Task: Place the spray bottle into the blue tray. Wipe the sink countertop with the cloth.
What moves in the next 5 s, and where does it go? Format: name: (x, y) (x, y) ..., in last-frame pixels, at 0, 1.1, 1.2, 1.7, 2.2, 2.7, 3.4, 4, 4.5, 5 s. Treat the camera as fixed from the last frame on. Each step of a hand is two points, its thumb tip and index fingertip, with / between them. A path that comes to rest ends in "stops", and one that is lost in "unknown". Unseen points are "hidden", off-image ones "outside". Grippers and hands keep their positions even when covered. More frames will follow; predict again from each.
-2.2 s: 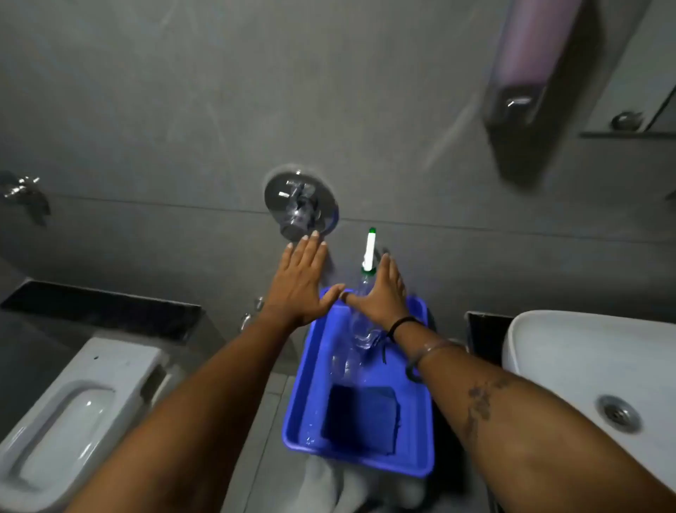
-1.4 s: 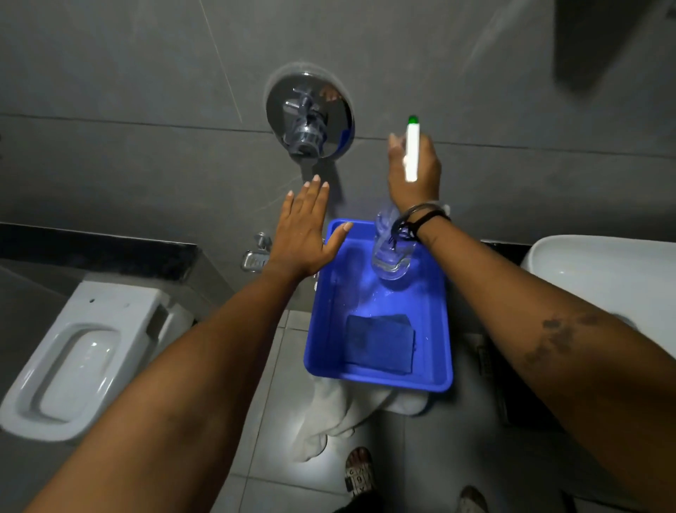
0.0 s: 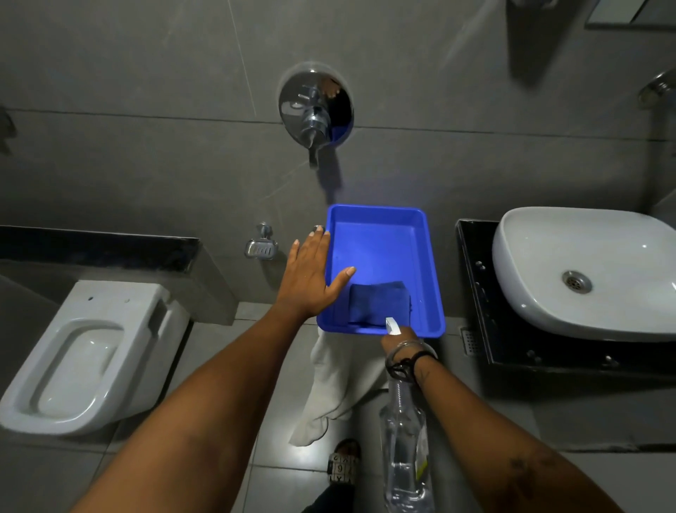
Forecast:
clear spray bottle with white and green nozzle: (404, 423) (418, 421) (417, 425) (426, 430) (402, 292) (377, 204) (375, 214) stops
blue cloth: (378, 304) (378, 304) (378, 304) (378, 304) (378, 304) (378, 304) (378, 304) (381, 295) (434, 257) (480, 311)
left hand: (349, 268)/(326, 233) (356, 269)/(331, 232) (354, 270)/(330, 234) (354, 280)/(330, 242) (341, 232)/(318, 201) (349, 214)/(331, 195) (360, 277)/(348, 267) (371, 286)/(357, 290) (411, 235)/(426, 244) (453, 290)/(462, 296)
right hand: (384, 328)/(385, 336) (392, 328)/(400, 336) (395, 331)/(403, 339) (392, 332)/(395, 328) (395, 196)/(386, 166) (383, 161)/(387, 149) (376, 264)/(399, 244) (383, 299)/(391, 292) (443, 258)/(436, 255) (522, 289)/(501, 309)

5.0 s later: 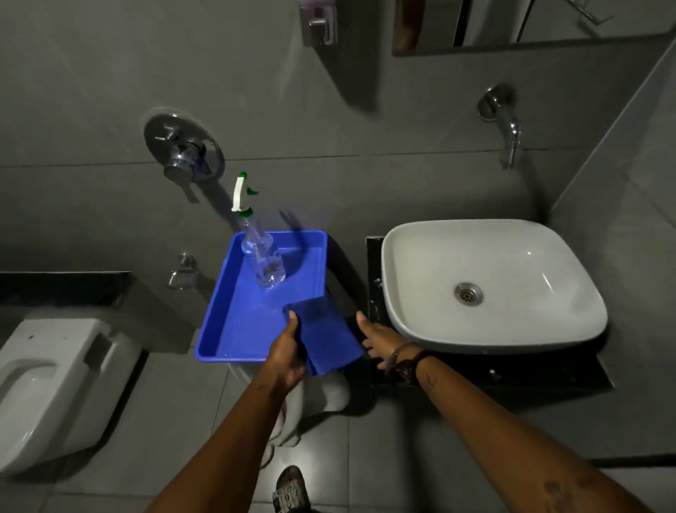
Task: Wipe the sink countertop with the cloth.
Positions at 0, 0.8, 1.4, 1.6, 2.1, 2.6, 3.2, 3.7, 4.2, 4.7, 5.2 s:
blue cloth: (324, 334) (371, 361) (377, 359) (374, 355) (364, 323) (366, 267) (363, 282) (373, 348) (372, 341) (364, 278) (362, 270)
left hand: (297, 314)/(317, 318) (408, 373)/(385, 348) (392, 365)/(385, 342) (388, 352)/(374, 335) (381, 314)/(367, 300) (376, 262)/(365, 251) (378, 280)/(370, 270) (388, 354)/(380, 336) (389, 338)/(376, 323) (378, 278)/(369, 262) (379, 278)/(370, 260)
right hand: (354, 310)/(356, 329) (463, 316)/(447, 334) (439, 317)/(452, 300) (438, 318)/(451, 301) (436, 318)/(447, 305) (435, 320)/(447, 311) (435, 319)/(447, 312) (440, 323)/(445, 307) (439, 321)/(443, 308) (442, 325)/(448, 319) (443, 324)/(449, 317)

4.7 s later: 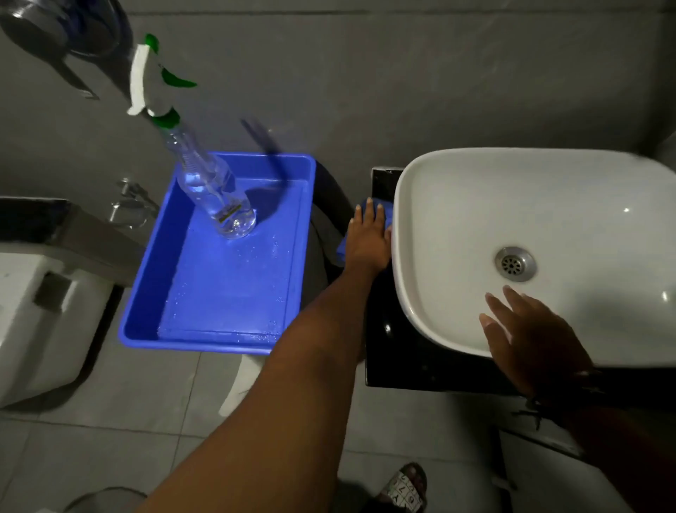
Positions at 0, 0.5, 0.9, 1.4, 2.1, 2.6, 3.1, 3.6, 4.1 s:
blue cloth: (368, 228) (364, 217) (372, 342) (395, 377) (443, 378) (643, 400) (531, 390) (446, 384) (380, 427)
left hand: (388, 229)/(375, 205) (388, 229)/(378, 201) (403, 341)/(379, 319) (378, 335)/(373, 313) (466, 260)/(410, 206) (462, 262)/(407, 204) (459, 266)/(404, 206) (450, 282)/(397, 228) (357, 380)/(365, 371)
right hand: (485, 321)/(490, 304) (487, 320)/(492, 302) (491, 316)/(501, 290) (389, 403)/(406, 365) (390, 376)/(404, 342) (621, 382)/(641, 367) (487, 373)/(506, 361) (393, 412)/(418, 351) (386, 416)/(372, 382)

